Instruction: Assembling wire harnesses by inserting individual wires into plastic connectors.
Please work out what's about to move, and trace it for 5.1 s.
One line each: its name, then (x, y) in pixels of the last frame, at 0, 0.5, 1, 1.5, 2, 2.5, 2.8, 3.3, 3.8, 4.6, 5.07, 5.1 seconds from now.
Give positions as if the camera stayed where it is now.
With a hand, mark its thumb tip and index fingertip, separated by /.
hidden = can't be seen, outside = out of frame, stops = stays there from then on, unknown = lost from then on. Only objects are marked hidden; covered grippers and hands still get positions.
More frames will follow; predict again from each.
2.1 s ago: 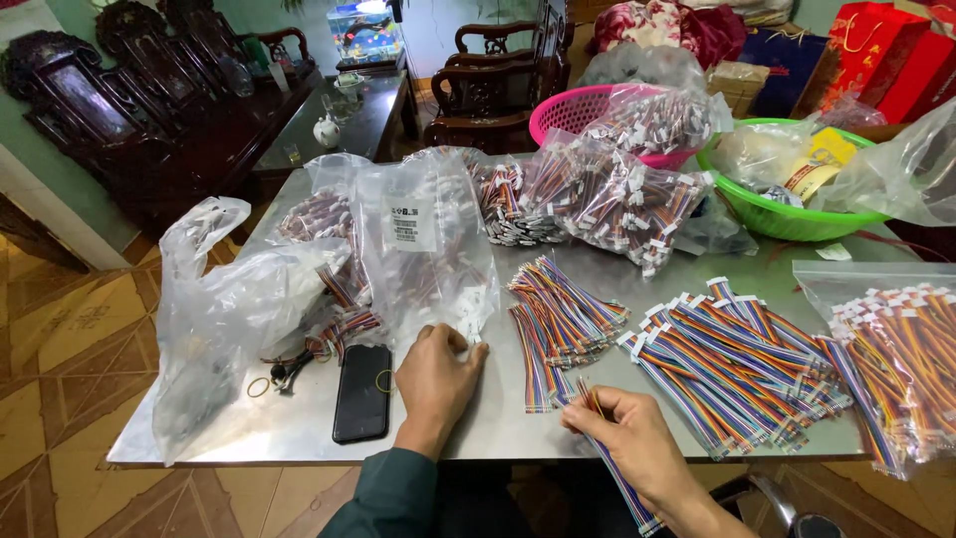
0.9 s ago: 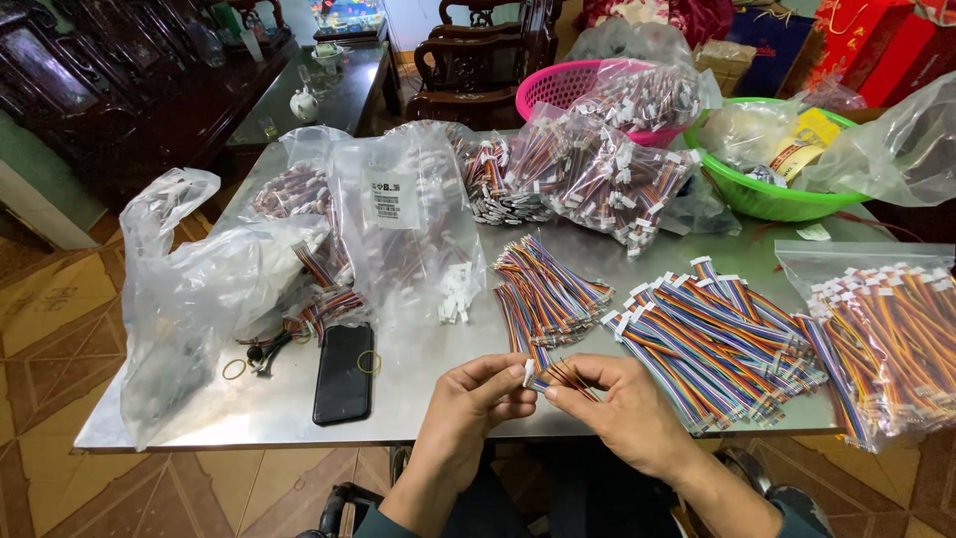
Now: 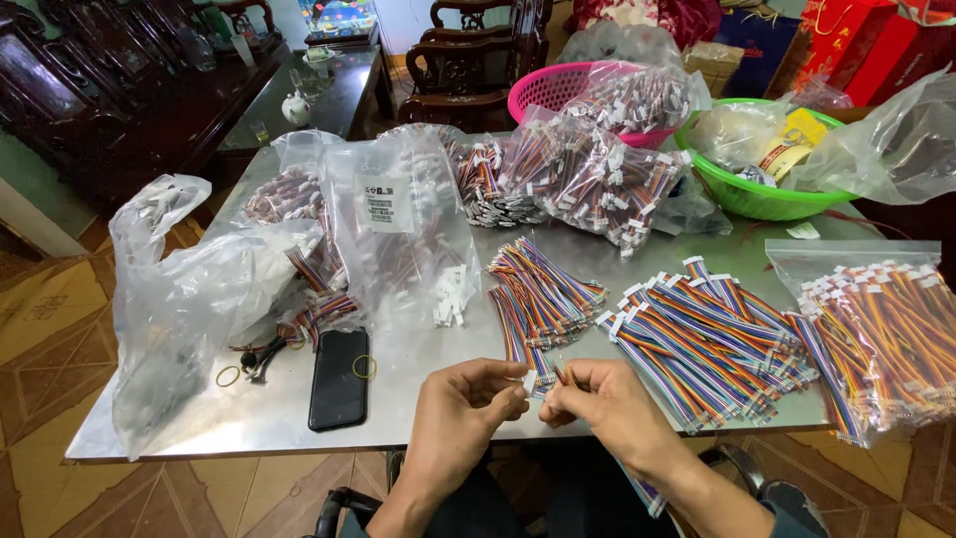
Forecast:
rainbow ribbon cable: (605, 445) (573, 392) (568, 393) (561, 395) (529, 403) (538, 397) (544, 397) (530, 368) (547, 370) (553, 474) (588, 450) (588, 450)
small white plastic connector: (530, 381) (526, 381) (526, 380) (522, 378) (518, 382) (525, 377) (529, 376) (514, 290) (547, 294) (490, 417) (516, 392) (518, 391)
left hand: (522, 392)/(532, 373) (525, 389)/(530, 377) (525, 387)/(530, 375) (525, 383)/(524, 374) (515, 379)/(512, 405) (521, 372)/(519, 397) (521, 374)/(518, 401) (556, 435)/(541, 451) (550, 445)/(540, 454) (538, 399)/(530, 408) (525, 395)/(528, 389) (525, 394)/(529, 391)
right hand: (548, 396)/(547, 411) (544, 388)/(566, 413) (539, 392)/(537, 409) (533, 398)/(538, 412) (522, 399)/(526, 417) (528, 393)/(532, 404) (530, 391)/(527, 399) (538, 405)/(535, 400) (542, 405)/(550, 413) (528, 427)/(543, 438) (546, 385)/(549, 398) (547, 384)/(549, 397)

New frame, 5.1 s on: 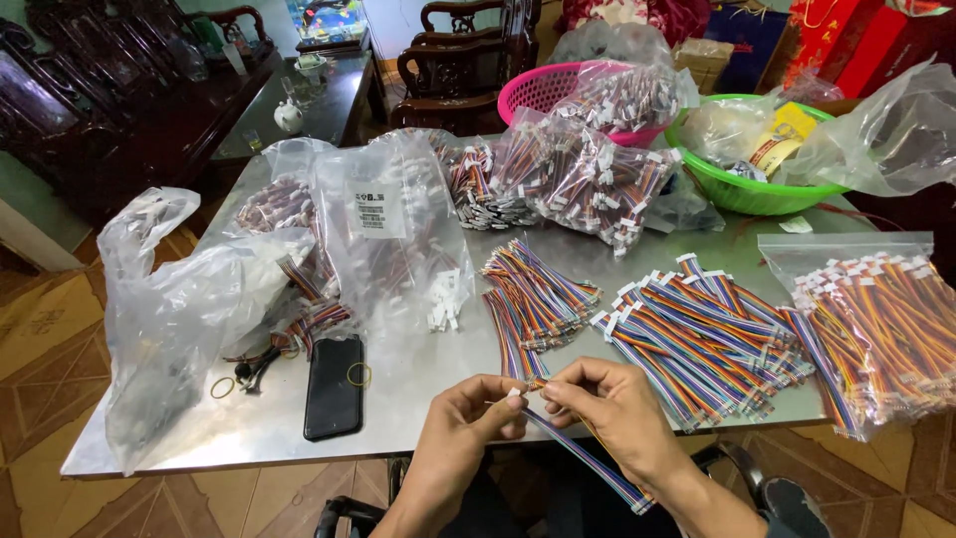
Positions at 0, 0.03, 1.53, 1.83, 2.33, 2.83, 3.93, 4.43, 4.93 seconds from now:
small white plastic connector: (514, 395) (515, 393) (533, 389) (532, 387) (529, 384) (533, 385) hidden hidden hidden
rainbow ribbon cable: hidden hidden hidden hidden hidden hidden (499, 333) (490, 314) (484, 361)
left hand: (523, 397)/(526, 391) (522, 397)/(527, 393) (532, 396)/(532, 385) (530, 397)/(530, 385) (529, 389)/(530, 380) (533, 395)/(532, 387) (499, 350)/(505, 340) (480, 349)/(482, 334) (471, 415)/(478, 401)
right hand: (543, 386)/(546, 400) (544, 385)/(547, 399) (552, 396)/(560, 412) (551, 395)/(559, 412) (544, 399)/(544, 412) (544, 395)/(549, 410) (537, 355)/(525, 331) (497, 382)/(505, 344) (524, 350)/(522, 320)

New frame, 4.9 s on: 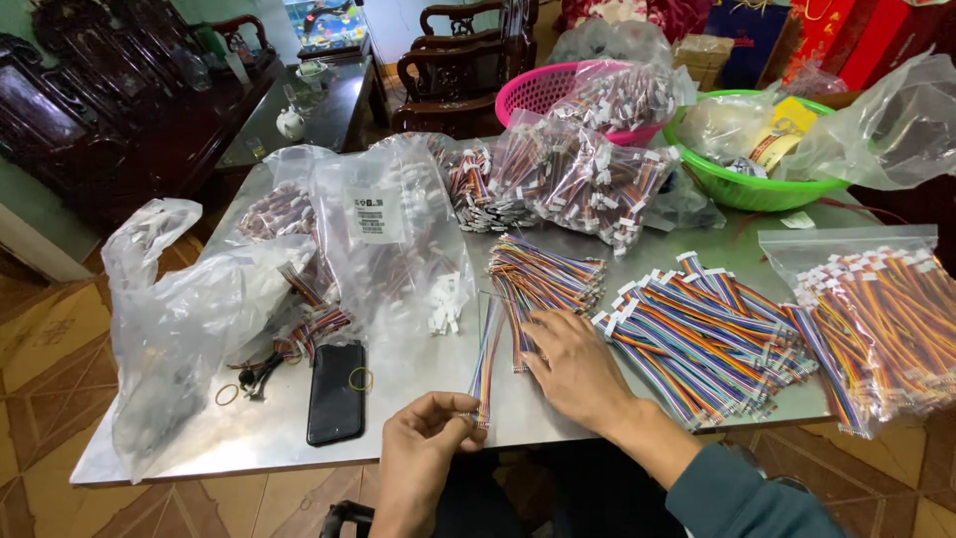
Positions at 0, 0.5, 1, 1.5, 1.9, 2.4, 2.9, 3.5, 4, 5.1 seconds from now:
rainbow ribbon cable: (484, 368) (501, 361) (501, 356) (515, 384) (541, 388) (546, 397) (560, 430) (557, 477) (561, 475) (591, 439)
left hand: (472, 422)/(478, 408) (500, 418)/(483, 409) (501, 415)/(471, 404) (508, 436)/(478, 415) (523, 436)/(495, 408) (530, 453)/(505, 419) (550, 484)/(525, 460) (534, 406)/(530, 414) (533, 402)/(531, 408) (462, 325)/(447, 332)
right hand: (524, 355)/(521, 326) (497, 386)/(507, 406) (505, 403)/(521, 422) (511, 417)/(506, 426) (513, 428)/(507, 424) (516, 422)/(541, 433) (543, 384)/(555, 389) (523, 426)/(549, 439) (521, 427)/(532, 440) (545, 391)/(544, 403)

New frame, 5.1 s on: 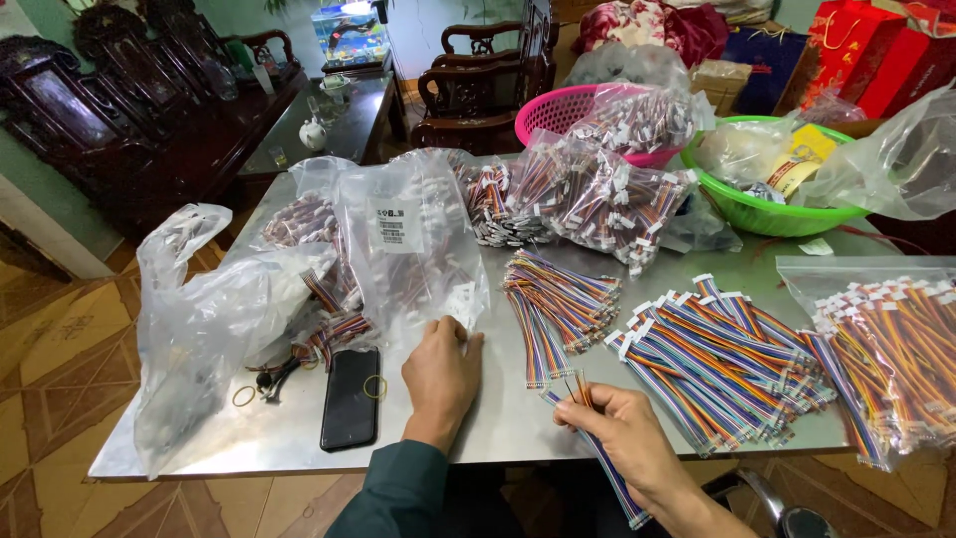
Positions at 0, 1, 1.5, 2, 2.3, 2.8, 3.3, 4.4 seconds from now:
rainbow ribbon cable: (603, 456) (602, 453) (602, 445) (578, 418) (575, 418) (573, 415) (605, 462) (576, 420)
small white plastic connector: hidden hidden (512, 400) (526, 399) (530, 401) (533, 407) stops
left hand: (476, 336)/(460, 342) (480, 377)/(472, 377) (517, 403)/(521, 401) (519, 395)/(530, 382) (523, 399)/(534, 385) (529, 405)/(537, 391) (526, 409)/(537, 392) (533, 417)/(537, 399)
right hand: (558, 405)/(556, 417) (556, 407)/(556, 416) (556, 406)/(571, 426) (549, 414)/(545, 424) (547, 419)/(552, 430) (551, 418)/(569, 440) (550, 426)/(561, 443) (548, 418)/(557, 441)

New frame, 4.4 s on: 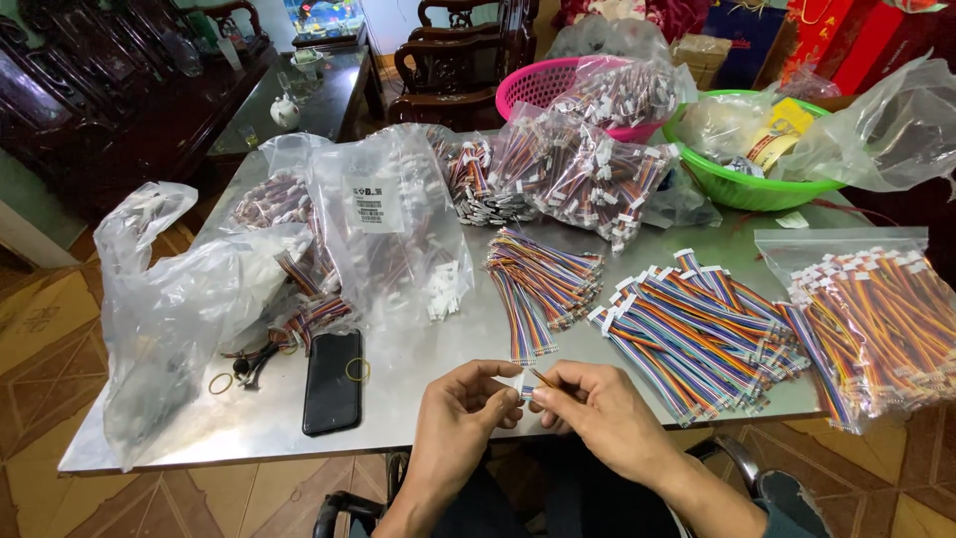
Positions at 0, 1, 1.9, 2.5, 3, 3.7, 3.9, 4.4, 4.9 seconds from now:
rainbow ribbon cable: (562, 393) (542, 400) (565, 439) (565, 418) (529, 377) (552, 457) (550, 474) (585, 454) (583, 469)
small white plastic connector: (521, 383) (521, 384) (525, 386) (546, 338) (510, 296) (510, 370) (492, 405) (513, 394) (517, 392)
left hand: (519, 392)/(523, 374) (517, 385)/(523, 397) (517, 388)/(515, 412) (547, 431)/(546, 411) (547, 436)/(535, 458) (532, 417)/(499, 372) (528, 392)/(524, 401) (519, 397)/(519, 390) (511, 390)/(517, 381)
right hand: (533, 392)/(543, 414) (526, 403)/(529, 417) (523, 399)/(526, 418) (545, 357)/(536, 363) (532, 421)/(537, 431) (530, 399)/(537, 411) (523, 422)/(537, 437) (537, 390)/(539, 401) (536, 401)/(536, 413)

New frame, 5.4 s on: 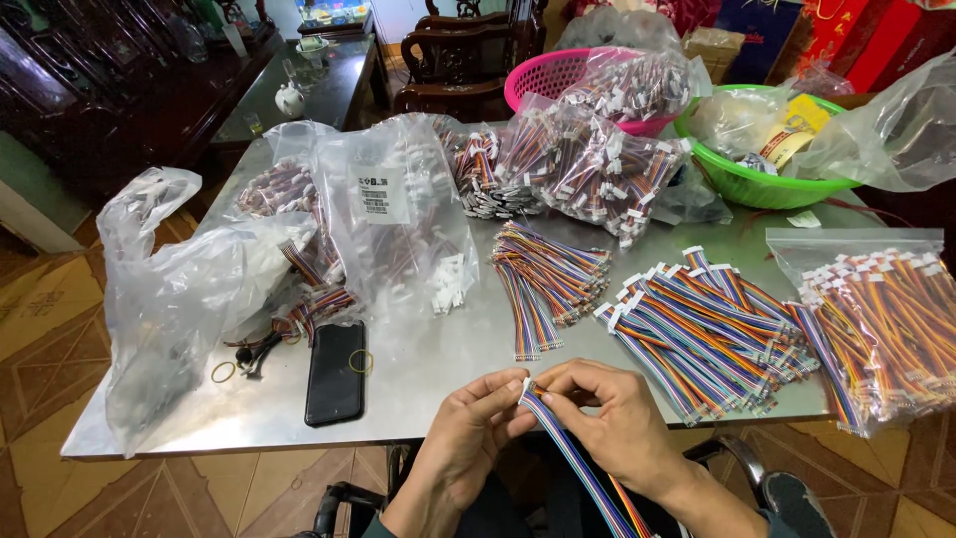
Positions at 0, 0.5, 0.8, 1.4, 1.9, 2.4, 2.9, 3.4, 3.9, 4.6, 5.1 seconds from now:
rainbow ribbon cable: (589, 468) (597, 468) (595, 467) (577, 442) (575, 434) (650, 355) stops
small white plastic connector: (526, 387) (535, 387) (536, 386) (537, 390) (520, 373) (603, 295) stops
rainbow ribbon cable: hidden hidden hidden (521, 311) (521, 311) (506, 308) (486, 330) (476, 349) (449, 344) (537, 348) (557, 371)
left hand: (520, 384)/(526, 377) (536, 397)/(534, 381) (537, 395)/(537, 380) (539, 396)/(538, 387) (521, 379)/(515, 362) (489, 377)/(504, 366) (464, 386)/(475, 367) (431, 417)/(448, 381) (409, 400)/(421, 378) (530, 403)/(496, 391) (537, 415)/(511, 393)
right hand: (540, 394)/(544, 413) (552, 397)/(558, 413) (549, 398)/(544, 408) (546, 394)/(546, 412) (554, 415)/(558, 425) (610, 317)/(609, 295) (536, 380)/(533, 338) (542, 375)/(539, 341) (542, 375)/(540, 346) (526, 397)/(530, 411) (530, 404)/(522, 414)

